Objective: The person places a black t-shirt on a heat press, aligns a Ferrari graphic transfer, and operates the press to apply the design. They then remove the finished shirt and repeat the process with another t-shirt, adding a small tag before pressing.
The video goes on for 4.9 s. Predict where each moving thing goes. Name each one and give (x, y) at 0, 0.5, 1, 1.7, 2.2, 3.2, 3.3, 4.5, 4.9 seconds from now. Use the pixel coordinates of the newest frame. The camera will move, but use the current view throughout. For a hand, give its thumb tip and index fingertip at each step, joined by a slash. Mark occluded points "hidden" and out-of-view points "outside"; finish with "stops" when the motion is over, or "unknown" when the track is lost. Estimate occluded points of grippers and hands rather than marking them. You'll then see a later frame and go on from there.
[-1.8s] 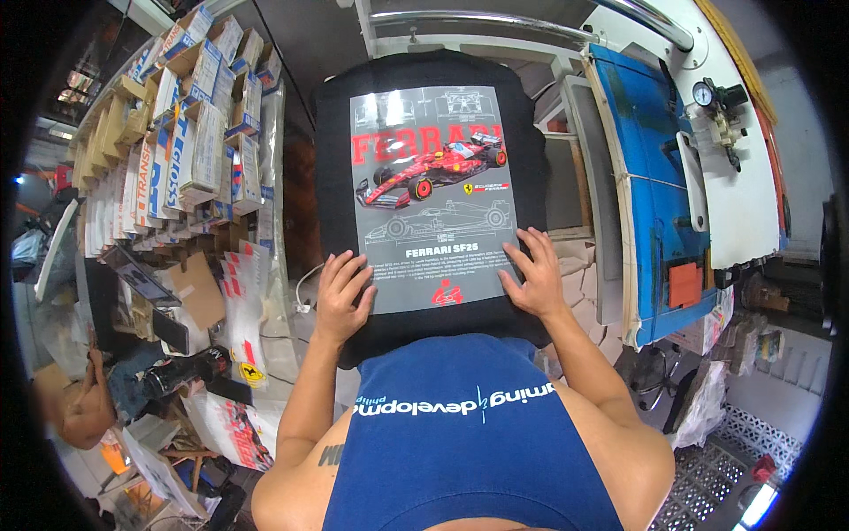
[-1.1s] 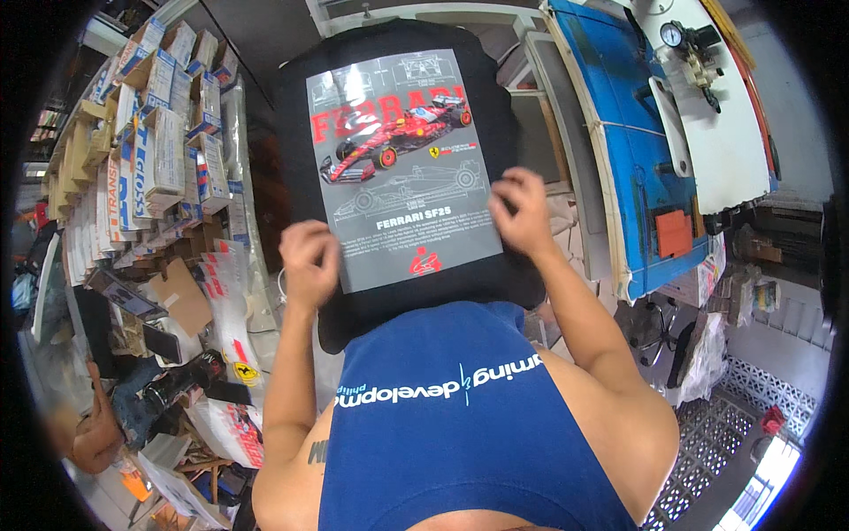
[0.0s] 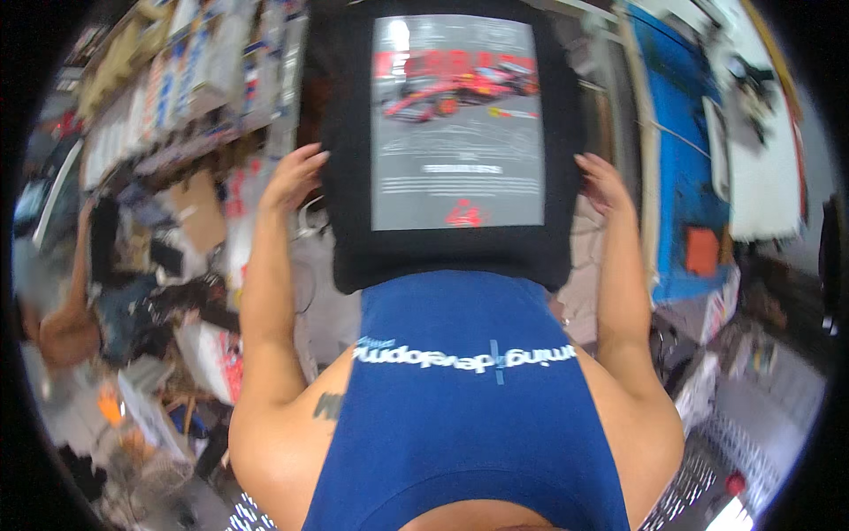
black t-shirt with Ferrari graphic transfer: (456, 138) (455, 146) (458, 152) (464, 172) (464, 180) (395, 423) stops
blue and white swing-away heat press head: (696, 153) (696, 153) (696, 153) (696, 153) (696, 153) (692, 158) (689, 157) (499, 149) (463, 146)
left hand: (325, 154)/(331, 150) (320, 175)/(316, 153) (318, 174)/(314, 155) (342, 190)/(342, 180) (377, 206)/(375, 197) (378, 211)/(379, 203) (379, 210)/(379, 203) (302, 246)/(300, 237) (319, 304)/(316, 295)
right hand: (573, 152)/(570, 151) (581, 166)/(574, 160) (581, 180)/(574, 178) (564, 199)/(570, 191) (539, 211)/(545, 200) (732, 230)/(739, 235) (729, 226)/(737, 231) (516, 213)/(653, 186) (470, 203)/(588, 161)

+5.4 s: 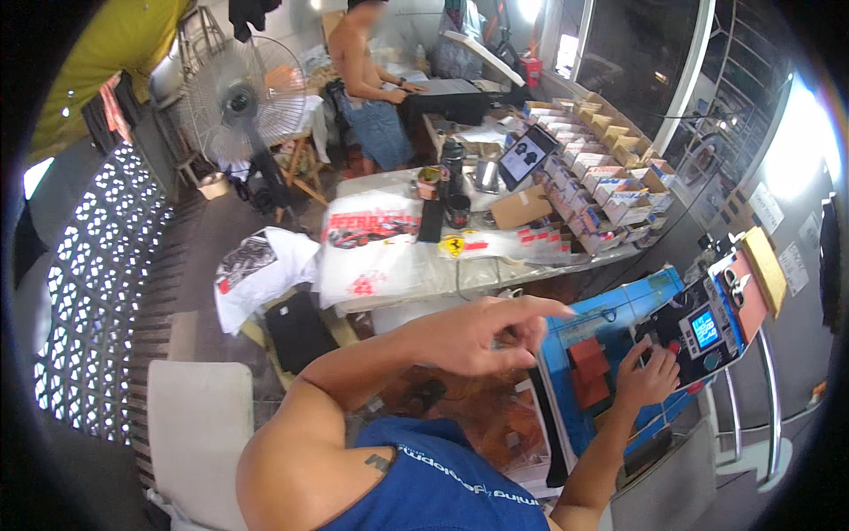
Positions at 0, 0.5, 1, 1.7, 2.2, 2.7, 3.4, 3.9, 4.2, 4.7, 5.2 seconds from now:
blue and white swing-away heat press head: (643, 348) (635, 341) (636, 345) (623, 343) (636, 340) (641, 343) (640, 333) stops
right hand: (648, 336)/(655, 346) (640, 334)/(651, 332) (638, 343)/(653, 333) (643, 330)/(650, 351) (633, 334)/(641, 346) (624, 339)/(638, 345) (626, 342)/(637, 348) (629, 343)/(640, 350) stops

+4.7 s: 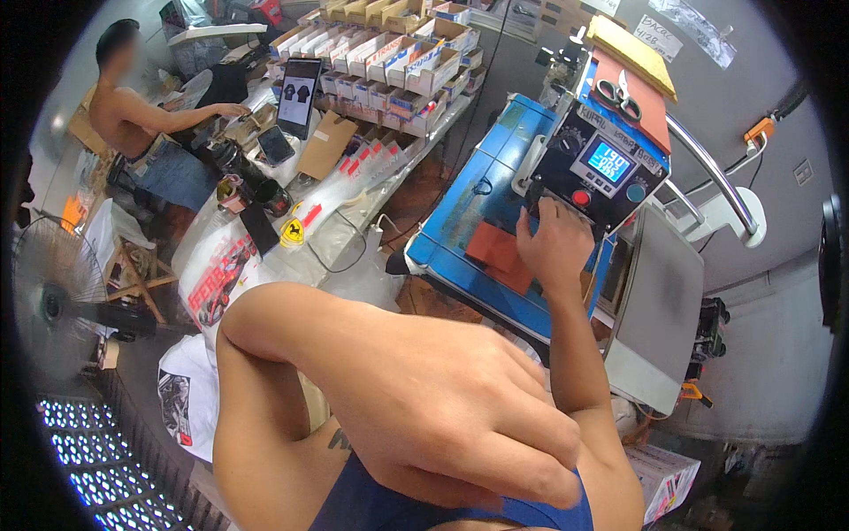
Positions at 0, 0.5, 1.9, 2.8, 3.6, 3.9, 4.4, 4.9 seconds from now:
black t-shirt with Ferrari graphic transfer: (397, 263) (397, 263) (397, 263) (397, 263) (527, 218) (542, 221) (253, 452) outside
blue and white swing-away heat press head: (524, 196) (525, 194) (516, 174) (640, 240) (690, 285) stops
left hand: (512, 498)/(529, 485) outside/(561, 528) (383, 387)/(417, 343) (350, 379)/(383, 337) (382, 256)/(388, 263) (366, 195)/(385, 190) (217, 521)/(201, 497) outside
right hand: (527, 212)/(542, 212) (523, 212)/(542, 207) (524, 210)/(547, 214) (688, 305)/(692, 307) (561, 330)/(562, 335) (599, 324)/(597, 329) (389, 80)/(272, 90) (220, 512)/(217, 510)

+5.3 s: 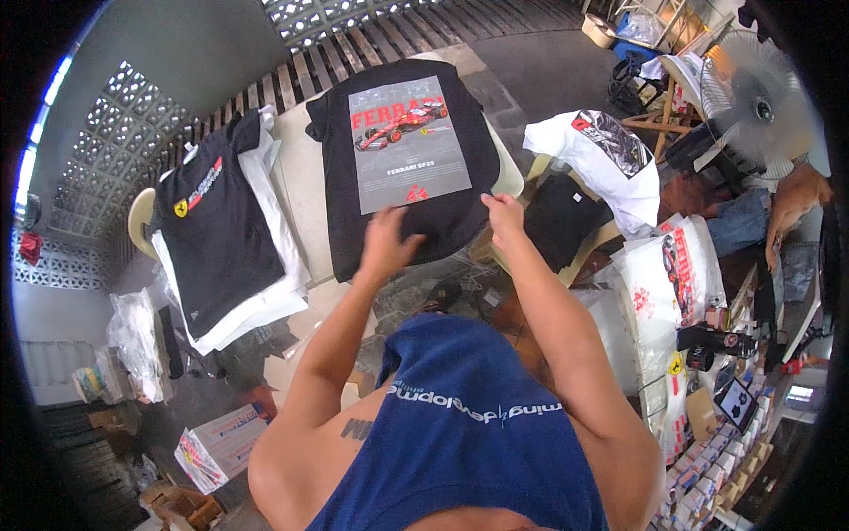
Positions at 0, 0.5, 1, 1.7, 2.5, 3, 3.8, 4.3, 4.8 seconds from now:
plain black t-shirt: (564, 219) (564, 219) (564, 219) (564, 219) (564, 219) (563, 222) (625, 429) (523, 522) (472, 447)
left hand: (418, 238)/(403, 209) (426, 164)/(439, 167) (431, 173)/(443, 175) (437, 172)/(448, 178) (492, 284)/(494, 277) (540, 256)/(556, 246) (649, 389)/(667, 379) (522, 500)/(528, 508) (549, 469)/(553, 464)
right hand: (482, 195)/(486, 201) (445, 179)/(456, 169) (451, 188)/(460, 176) (462, 195)/(469, 190) (560, 370)/(562, 369) (476, 472)/(474, 470) (604, 454)/(616, 453) (515, 500)/(523, 507) (367, 439)/(374, 430)

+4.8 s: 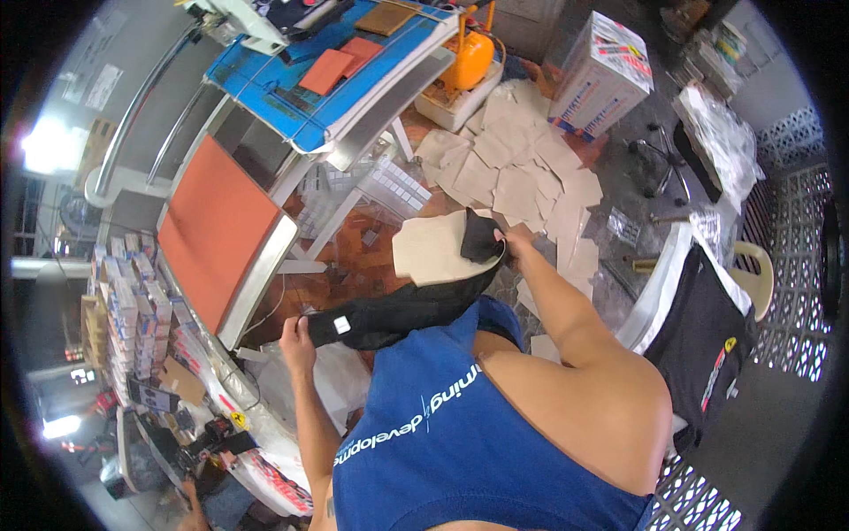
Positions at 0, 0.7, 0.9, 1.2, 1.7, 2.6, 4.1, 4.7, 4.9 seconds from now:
plain black t-shirt: (398, 312) (385, 272) (311, 320) (281, 328) (222, 306) (177, 263) (252, 260) stops
beige cardboard shirt insert: (435, 248) (453, 217) (461, 203) hidden hidden hidden hidden hidden hidden
small red silicone pad: (328, 72) (328, 72) (328, 72) (328, 72) (328, 72) (328, 72) (328, 72) (339, 48) (233, 228)
left hand: (302, 319)/(301, 321) (353, 274)/(349, 271) (264, 319)/(258, 318) (273, 374)/(258, 369) (207, 367)/(202, 361) (146, 314)/(145, 319) (230, 350)/(247, 351) (223, 351)/(231, 355) (197, 292)/(191, 283)
right hand: (496, 225)/(492, 235) (424, 274)/(423, 261) (369, 294)/(361, 279) (339, 264)/(331, 262) (303, 203)/(296, 201) (204, 122)/(221, 103) (312, 193)/(324, 187) (343, 70)/(353, 53) (250, 229)/(246, 219)

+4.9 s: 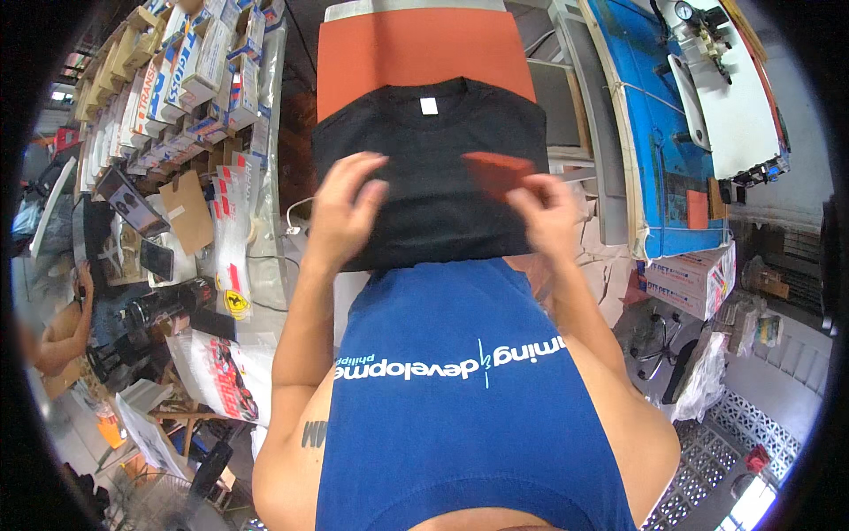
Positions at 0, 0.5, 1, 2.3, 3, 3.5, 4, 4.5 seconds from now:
small red silicone pad: (500, 174) (391, 54) hidden hidden hidden hidden hidden hidden
small white tag transfer: hidden hidden hidden hidden hidden hidden (99, 142) (81, 153)
left hand: (378, 184)/(375, 161) (368, 48)/(373, 42) (407, 98)/(400, 90) (422, 137)/(417, 101) (85, 170)/(80, 169) (106, 123)/(107, 141) (101, 147)/(101, 147) (79, 156)/(77, 160)
right hand: (514, 198)/(522, 185) (441, 100)/(442, 88) (442, 98)/(442, 90) (427, 134)/(424, 107) (446, 120)/(450, 95) (449, 125)/(455, 99) unknown

